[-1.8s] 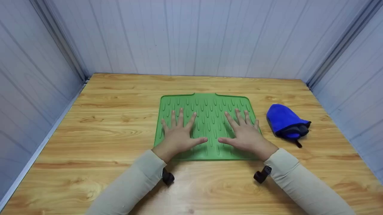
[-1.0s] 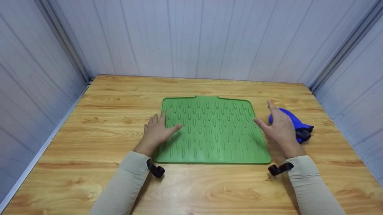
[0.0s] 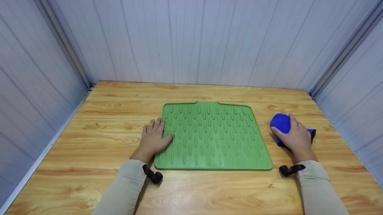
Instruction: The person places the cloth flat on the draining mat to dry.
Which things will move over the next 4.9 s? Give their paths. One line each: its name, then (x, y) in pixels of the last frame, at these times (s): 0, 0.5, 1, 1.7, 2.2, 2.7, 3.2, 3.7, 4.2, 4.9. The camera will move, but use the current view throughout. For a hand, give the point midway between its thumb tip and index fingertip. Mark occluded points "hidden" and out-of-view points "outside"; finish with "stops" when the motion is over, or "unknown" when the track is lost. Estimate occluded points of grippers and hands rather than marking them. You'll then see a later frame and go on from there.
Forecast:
blue cloth with black trim: (287, 130) (285, 130) (286, 130) (288, 130) (288, 129) (287, 127) (285, 125) (280, 123) (274, 123) (263, 120)
right hand: (279, 119) (277, 122) (280, 122) (286, 128) (286, 128) (286, 126) (283, 123) (278, 122) (272, 122) (261, 118)

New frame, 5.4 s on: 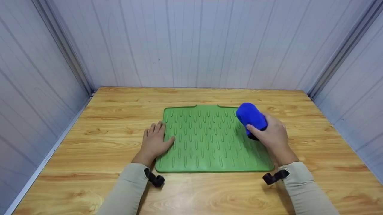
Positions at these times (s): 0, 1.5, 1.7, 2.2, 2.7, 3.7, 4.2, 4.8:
blue cloth with black trim: (253, 120) (223, 126) (220, 127) (217, 132) (216, 134) (218, 137) stops
right hand: (252, 118) (223, 124) (219, 125) (215, 130) (213, 133) (231, 119) (232, 124) (228, 130)

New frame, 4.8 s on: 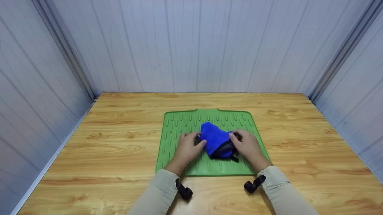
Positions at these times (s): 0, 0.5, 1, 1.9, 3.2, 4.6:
left hand: (202, 135) (203, 136) (199, 134) (201, 137) (198, 138) (194, 143)
right hand: (228, 134) (228, 133) (234, 130) (235, 131) (237, 135) (240, 134)

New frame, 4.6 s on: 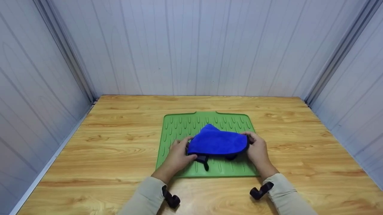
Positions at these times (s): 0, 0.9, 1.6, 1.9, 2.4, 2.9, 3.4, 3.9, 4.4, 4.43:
left hand: (193, 144) (181, 140) (184, 139) (186, 139) (187, 142) (188, 144) (189, 145) (184, 138) (178, 134) (179, 135)
right hand: (238, 136) (247, 132) (247, 130) (245, 130) (247, 132) stops

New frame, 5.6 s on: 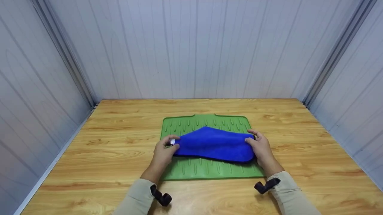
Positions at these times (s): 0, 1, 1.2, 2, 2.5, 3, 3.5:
blue cloth with black trim: (213, 145) (212, 148) (212, 149) (212, 152) (211, 151) (211, 156) (211, 155)
left hand: (177, 140) (172, 136) (175, 140) (172, 139) (171, 135) (175, 140) (174, 139)

